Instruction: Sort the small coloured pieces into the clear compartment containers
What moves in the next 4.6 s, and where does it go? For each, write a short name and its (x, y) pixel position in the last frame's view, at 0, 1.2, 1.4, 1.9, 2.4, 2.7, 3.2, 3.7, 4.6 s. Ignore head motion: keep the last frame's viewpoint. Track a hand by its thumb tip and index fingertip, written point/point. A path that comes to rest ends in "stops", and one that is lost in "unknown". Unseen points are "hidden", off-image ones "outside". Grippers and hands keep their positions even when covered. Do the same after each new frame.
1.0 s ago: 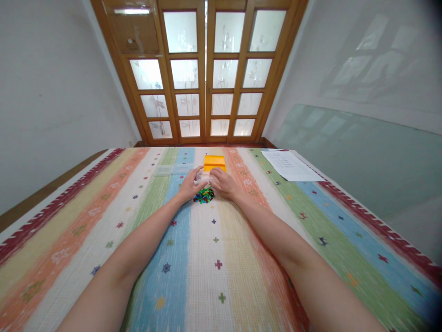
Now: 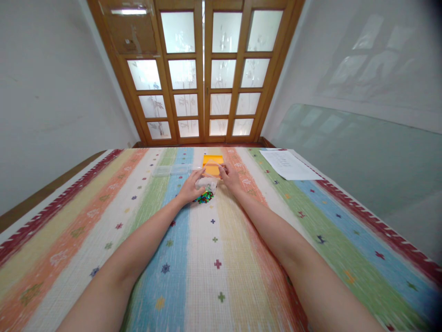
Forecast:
clear hinged plastic box: (210, 176) (233, 165) stops
left hand: (202, 188)/(207, 169) (191, 179)/(192, 173) stops
right hand: (220, 167)/(219, 168) (238, 172)/(235, 171) (240, 175)/(237, 175) (235, 175)/(235, 177) (232, 175)/(230, 173) (227, 176)/(224, 174) stops

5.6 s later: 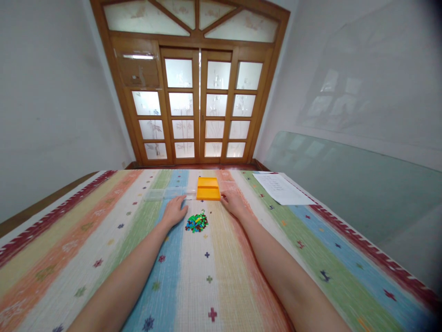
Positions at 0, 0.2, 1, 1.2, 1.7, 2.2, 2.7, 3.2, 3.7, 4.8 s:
clear hinged plastic box: (173, 192) (173, 192) (173, 192) (173, 192) (173, 192) (173, 192) (172, 195) (174, 196) (193, 202) (205, 203)
left hand: (186, 206)/(186, 197) (186, 207)/(186, 197) (186, 207)/(186, 198) (186, 207)/(187, 198) (186, 207)/(186, 197) (176, 200)/(176, 192) (172, 200)/(171, 193) (172, 205)/(173, 196) (192, 205)/(190, 192) (195, 212)/(202, 202)
right hand: (222, 199)/(221, 197) (222, 199)/(221, 200) (221, 199)/(221, 200) (222, 199)/(221, 200) (222, 199)/(222, 199) (224, 198)/(223, 198) (223, 198)/(221, 198) (221, 196)/(220, 197) (201, 208)/(201, 204) (218, 191)/(215, 192)

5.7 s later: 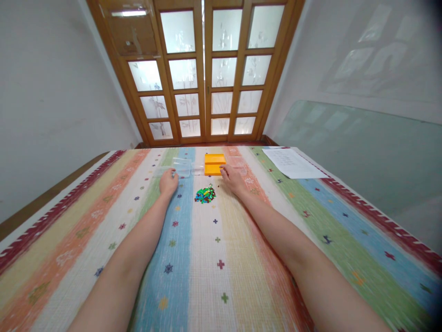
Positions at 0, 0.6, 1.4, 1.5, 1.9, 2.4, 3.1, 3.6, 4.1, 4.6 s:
left hand: (176, 174)/(176, 171) (185, 177)/(186, 173) (190, 178)/(192, 170) (190, 178)/(192, 170) (191, 178)/(193, 172) (192, 180)/(194, 173) (192, 180)/(193, 169) (187, 178)/(188, 172) stops
right hand: (222, 170)/(219, 168) (219, 174)/(217, 175) (218, 176)/(217, 179) stops

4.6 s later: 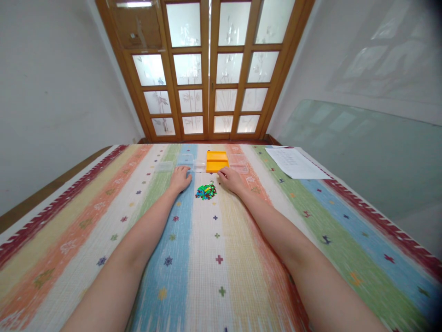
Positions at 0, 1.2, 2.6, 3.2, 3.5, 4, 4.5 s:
clear hinged plastic box: (164, 166) (164, 166) (164, 166) (162, 168) (166, 166) (205, 177) (207, 180)
left hand: (190, 175)/(191, 169) (189, 175)/(190, 169) (177, 169)/(177, 164) (162, 175)/(160, 166) (165, 171)/(163, 163) (206, 179)/(205, 173) (207, 185)/(204, 170)
right hand: (219, 173)/(219, 177) (236, 168)/(233, 167) (235, 170)/(233, 170) (235, 166)/(233, 167) (230, 165)/(227, 165) (211, 179)/(210, 178) (214, 174)/(211, 175)

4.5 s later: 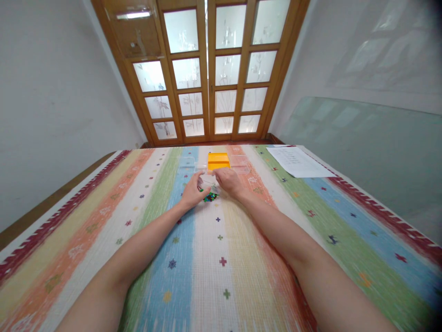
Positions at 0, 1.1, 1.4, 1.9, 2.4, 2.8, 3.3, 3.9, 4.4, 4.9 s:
clear hinged plastic box: (209, 182) (173, 169) (165, 166) (169, 165) stops
pile of small coloured pieces: (210, 196) (210, 196) (210, 196) (210, 196) (210, 196) (210, 196) (210, 191) (216, 186) (213, 184) (211, 183)
right hand: (216, 176)/(213, 176) (225, 169)/(224, 174) (224, 171)/(224, 176) (222, 172)/(223, 178) (222, 173)/(222, 178) (221, 173)/(221, 178) (221, 173)/(222, 178) (226, 170)/(225, 175) (228, 169)/(226, 175) (220, 177)/(221, 180)

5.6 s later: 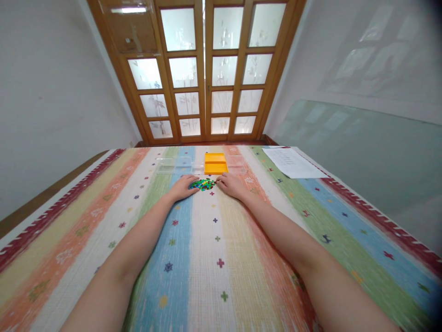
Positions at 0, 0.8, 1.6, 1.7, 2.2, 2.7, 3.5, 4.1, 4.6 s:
left hand: (199, 189)/(200, 180) (194, 188)/(198, 182) (190, 185)/(195, 184) (189, 185)/(194, 184) (189, 185)/(192, 183) (196, 188)/(197, 187) (197, 188)/(205, 184) (192, 189)/(196, 187) (205, 190)/(206, 188)
right hand: (218, 182)/(217, 183) (213, 188)/(213, 180) (214, 187)/(212, 183) (214, 186)/(212, 183) (214, 187)/(211, 185) (209, 194)/(204, 190) (210, 192)/(205, 189) (217, 183)/(218, 187) (216, 186)/(213, 187)

